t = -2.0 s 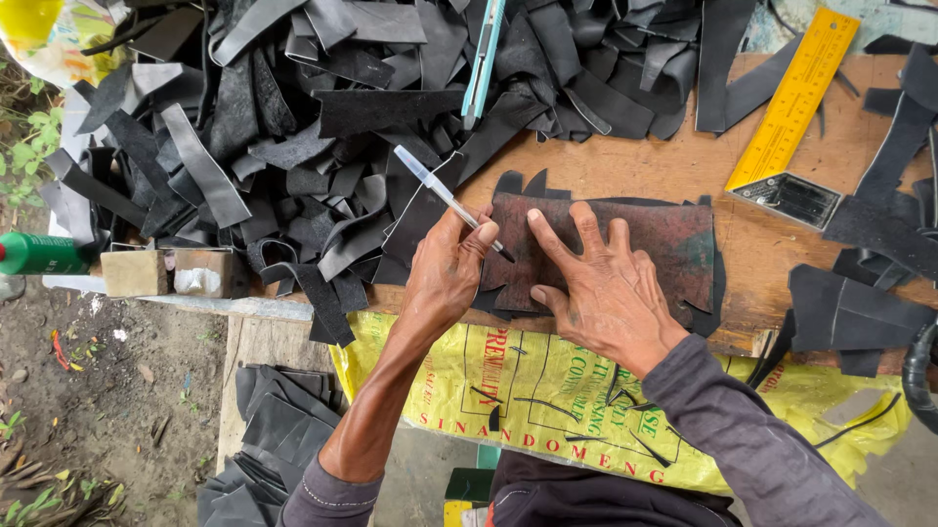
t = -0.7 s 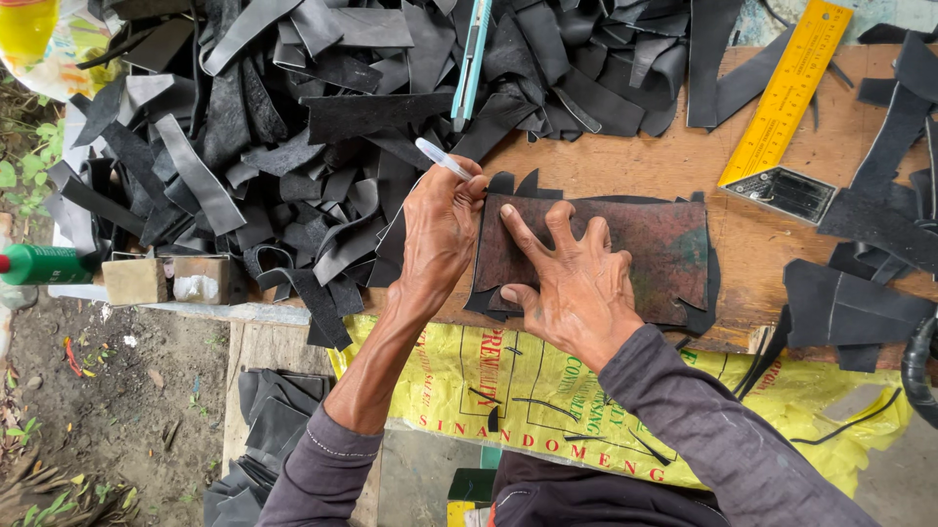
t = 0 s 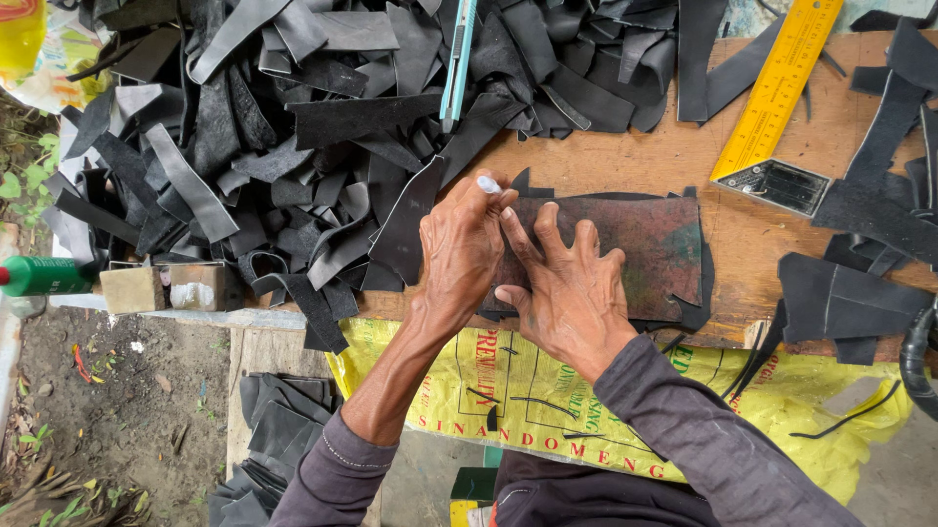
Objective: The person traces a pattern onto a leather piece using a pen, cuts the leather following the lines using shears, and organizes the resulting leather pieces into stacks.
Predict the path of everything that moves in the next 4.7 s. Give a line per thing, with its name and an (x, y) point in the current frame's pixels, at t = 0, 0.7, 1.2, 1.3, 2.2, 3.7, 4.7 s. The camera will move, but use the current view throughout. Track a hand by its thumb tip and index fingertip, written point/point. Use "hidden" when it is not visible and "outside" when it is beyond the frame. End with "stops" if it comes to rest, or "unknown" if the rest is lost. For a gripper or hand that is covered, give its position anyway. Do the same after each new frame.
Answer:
white ballpoint pen: (490, 186) (517, 182) (502, 174) (504, 174) (505, 168) (465, 170) (448, 181)
left hand: (494, 197)/(503, 187) (524, 196)/(521, 189) (524, 195)/(521, 185) (526, 191)/(523, 184) (536, 188)/(535, 183) (494, 190)/(488, 188) (465, 210)/(477, 189)
right hand: (502, 293)/(509, 213) (513, 297)/(521, 233) (500, 294)/(517, 232) (504, 295)/(515, 228) (508, 298)/(519, 243) (497, 302)/(504, 224) (504, 294)/(496, 220)

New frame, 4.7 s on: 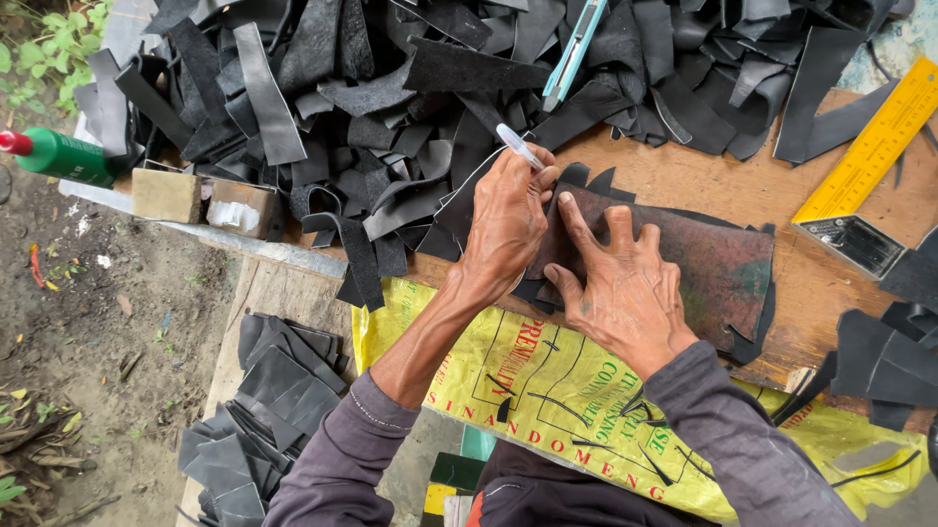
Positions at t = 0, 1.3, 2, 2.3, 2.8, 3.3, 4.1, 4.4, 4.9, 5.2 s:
white ballpoint pen: (522, 149) (534, 227) (572, 145) (499, 173) (522, 214) (535, 223) (558, 241) (556, 239) (561, 234) (569, 238)
left hand: (531, 184)/(550, 164) (517, 269)/(530, 248) (565, 169)/(561, 157) (523, 216)/(532, 220) (530, 257)/(523, 250) (526, 266)/(524, 254) (533, 278)/(532, 272) (520, 284)/(523, 277) (535, 277)/(535, 269) (550, 269)/(550, 262)

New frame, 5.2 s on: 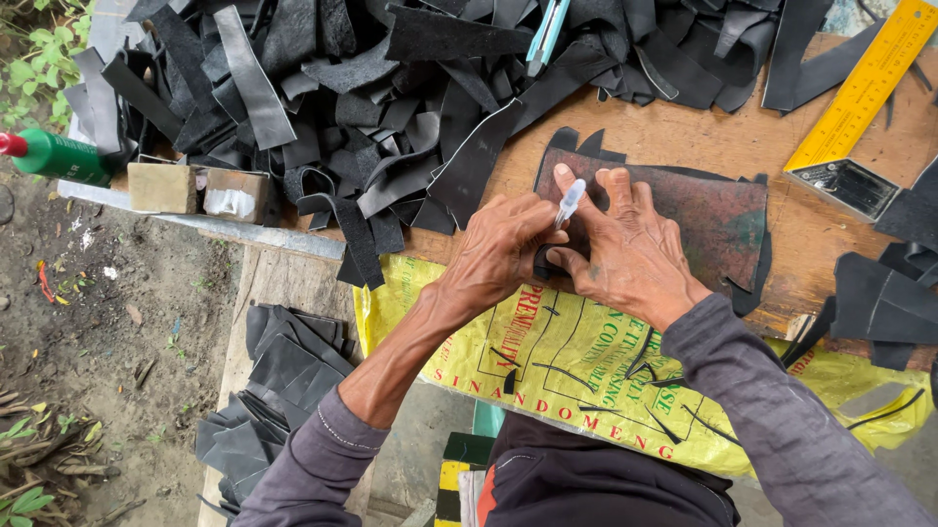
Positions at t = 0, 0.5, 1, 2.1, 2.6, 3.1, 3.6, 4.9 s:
white ballpoint pen: (569, 205) (520, 185) (523, 185) (546, 196) (549, 198) (552, 198) (548, 192) (565, 197)
left hand: (552, 238)/(552, 231) (520, 230)/(521, 216) (530, 235)/(527, 230) (533, 237)/(537, 240) (542, 240)/(542, 240) (541, 236)/(525, 235) (549, 241)/(542, 237) (566, 245)/(564, 242)
right hand: (556, 259)/(561, 168) (553, 256)/(567, 177) (554, 260)/(568, 189) (556, 256)/(568, 184) (559, 256)/(571, 185) (569, 260)/(573, 188) (584, 264)/(574, 199) (596, 270)/(589, 230)

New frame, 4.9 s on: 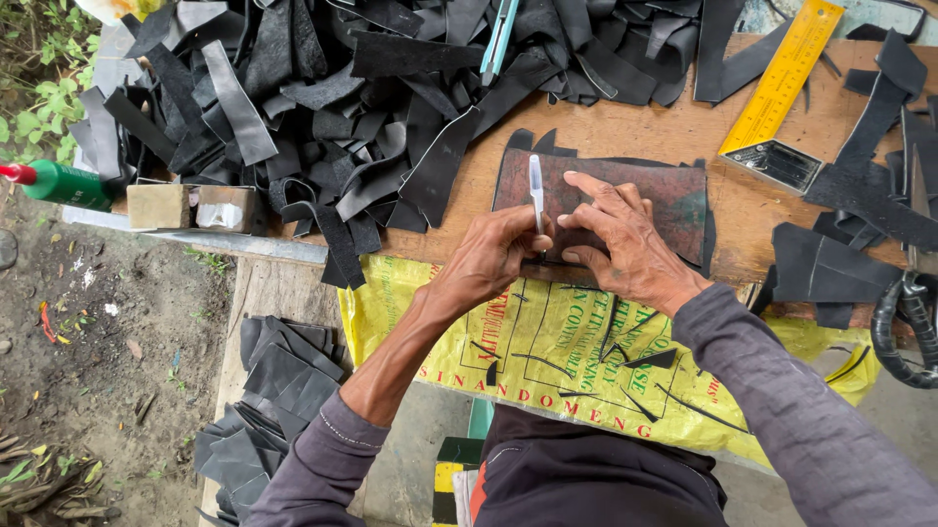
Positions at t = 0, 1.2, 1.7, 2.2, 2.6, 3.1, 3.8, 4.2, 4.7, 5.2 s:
white ballpoint pen: (536, 195) (583, 217) (558, 208) (601, 222) (603, 228) (592, 227) (567, 213) (608, 207) (618, 211) (635, 216)
left hand: (541, 239)/(539, 237) (563, 259)/(564, 245) (564, 249)/(560, 241) (588, 257)/(589, 245) (592, 263)/(603, 247) (583, 263)/(590, 250) (562, 252)/(567, 243) (613, 247)/(612, 243) (613, 251)/(609, 241) (623, 259)/(623, 246)
right hand: (575, 263)/(564, 225) (596, 265)/(569, 224) (600, 271)/(574, 235) (596, 267)/(586, 237) (595, 270)/(602, 251) (606, 271)/(598, 248) (630, 274)/(594, 248) (635, 267)/(620, 247) (648, 269)/(621, 249) (650, 264)/(622, 244)

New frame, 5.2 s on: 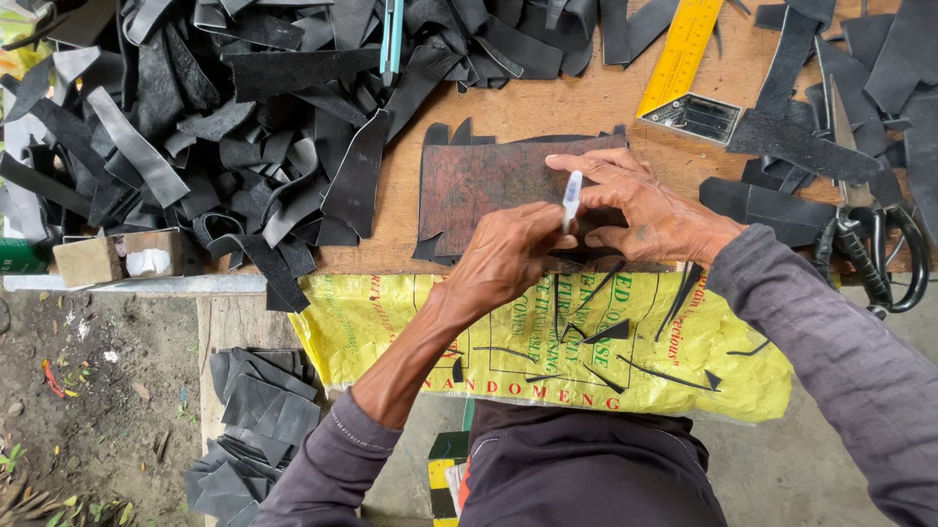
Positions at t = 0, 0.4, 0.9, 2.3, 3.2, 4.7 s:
white ballpoint pen: (570, 201) (584, 205) (544, 195) (471, 177) (361, 184) (382, 180)
reddish-brown pattern template: (525, 195) (525, 195) (525, 195) (525, 195) (482, 198) (787, 150)
left hand: (564, 244)/(562, 231) (585, 241)/(587, 231) (555, 235)/(559, 224) (524, 212)/(534, 205) (374, 227)/(355, 248) (377, 217)/(363, 223)
right hand: (595, 246)/(565, 229) (587, 250)/(572, 223) (631, 245)/(590, 225) (609, 232)/(589, 217) (498, 197)/(498, 129) (701, 254)/(709, 245)

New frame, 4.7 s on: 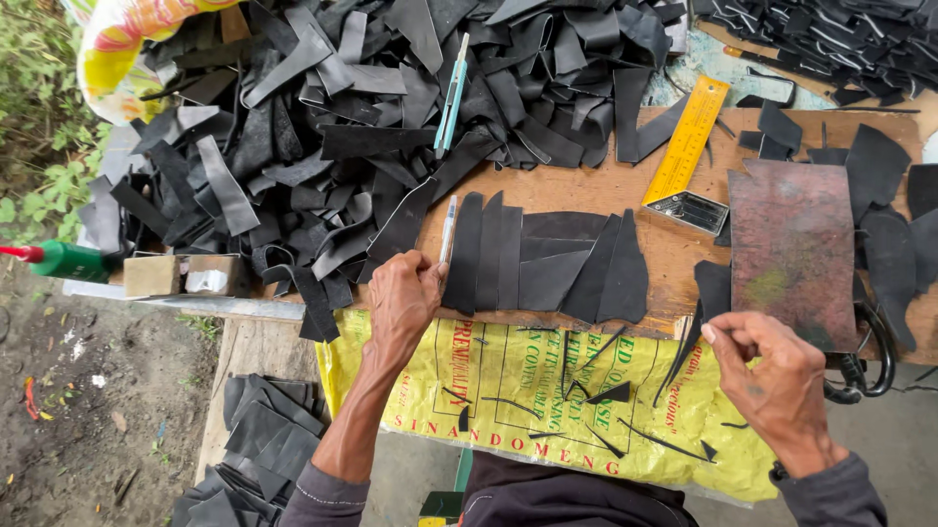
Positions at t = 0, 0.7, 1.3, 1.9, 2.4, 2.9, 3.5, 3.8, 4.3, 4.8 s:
white ballpoint pen: (447, 237) (419, 268) stops
narrow black leather strips: (481, 256) (481, 256) (469, 265) (470, 268) (470, 269) (470, 266) (472, 267) (469, 267) (470, 260) (468, 238)
fan-shaped black leather piece: (554, 259) (554, 259) (517, 261) (515, 262) (515, 264) (514, 261) (515, 260) (515, 262) (514, 257) (528, 235)
left hand: (442, 266)/(427, 269) (470, 217)/(470, 181) (471, 222)/(472, 189) (475, 219)/(473, 195) (469, 211)/(470, 201) (469, 213)/(472, 198) (468, 214)/(473, 196) (467, 212)/(472, 193) (470, 209)/(471, 189) (475, 196)/(465, 175)
right hand: (712, 330)/(718, 324) (544, 245)/(545, 237) (505, 217)/(505, 200) (516, 234)/(513, 205) (520, 229)/(517, 205) (515, 234)/(513, 197) (514, 233)/(512, 202) (511, 233)/(515, 211) (511, 223)/(515, 207) (521, 200)/(527, 186)

